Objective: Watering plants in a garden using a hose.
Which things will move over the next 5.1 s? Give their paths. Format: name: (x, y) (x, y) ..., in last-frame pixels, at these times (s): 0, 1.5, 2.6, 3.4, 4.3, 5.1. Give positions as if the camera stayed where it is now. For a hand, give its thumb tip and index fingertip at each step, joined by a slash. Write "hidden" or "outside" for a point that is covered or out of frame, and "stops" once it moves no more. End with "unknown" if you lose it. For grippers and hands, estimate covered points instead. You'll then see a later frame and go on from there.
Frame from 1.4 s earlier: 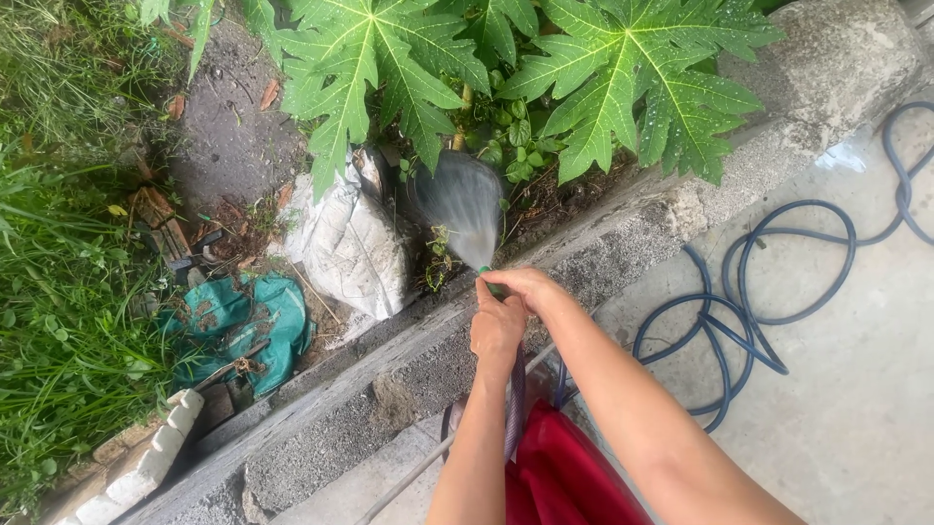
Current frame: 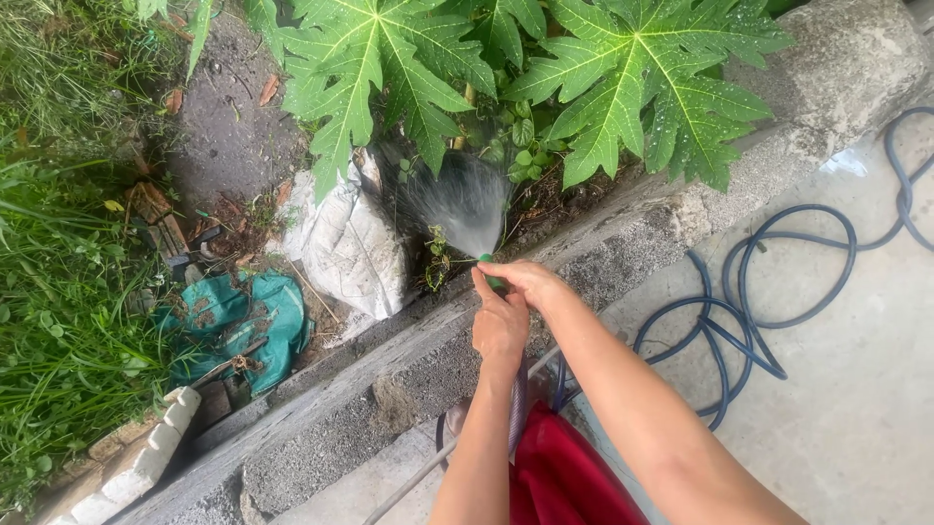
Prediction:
garden hose with green spray nozzle: (493, 280) (490, 270) (494, 259) (534, 178) (609, 49) (710, 178)
left hand: (516, 294)/(467, 270) (510, 294)/(470, 261) (510, 289)/(473, 251) (562, 226)/(501, 164) (645, 114)/(529, 1) (608, 222)/(607, 143)
right hand: (480, 263)/(482, 271) (482, 254)/(476, 268) (484, 241)/(475, 255) (537, 154)/(512, 167) (695, 242)/(668, 175) (722, 275)/(714, 208)

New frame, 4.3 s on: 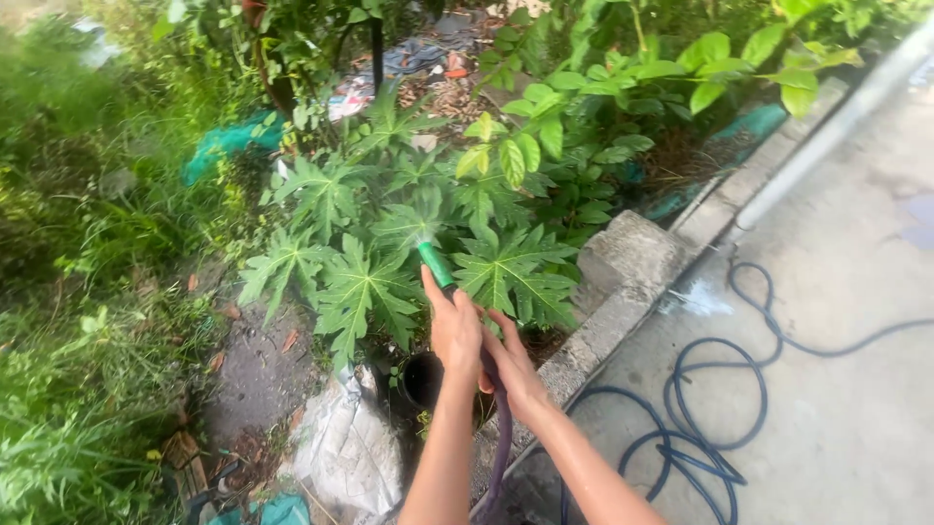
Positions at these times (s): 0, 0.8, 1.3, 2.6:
garden hose with green spray nozzle: (442, 277) (501, 311) (475, 341) (488, 376)
left hand: (458, 293)/(417, 269) (469, 336)/(455, 305) (462, 355)/(456, 335) (453, 442)/(450, 417)
right hand: (487, 329)/(485, 313) (516, 345)/(516, 324) (490, 368)/(486, 349) (498, 399)/(502, 395)

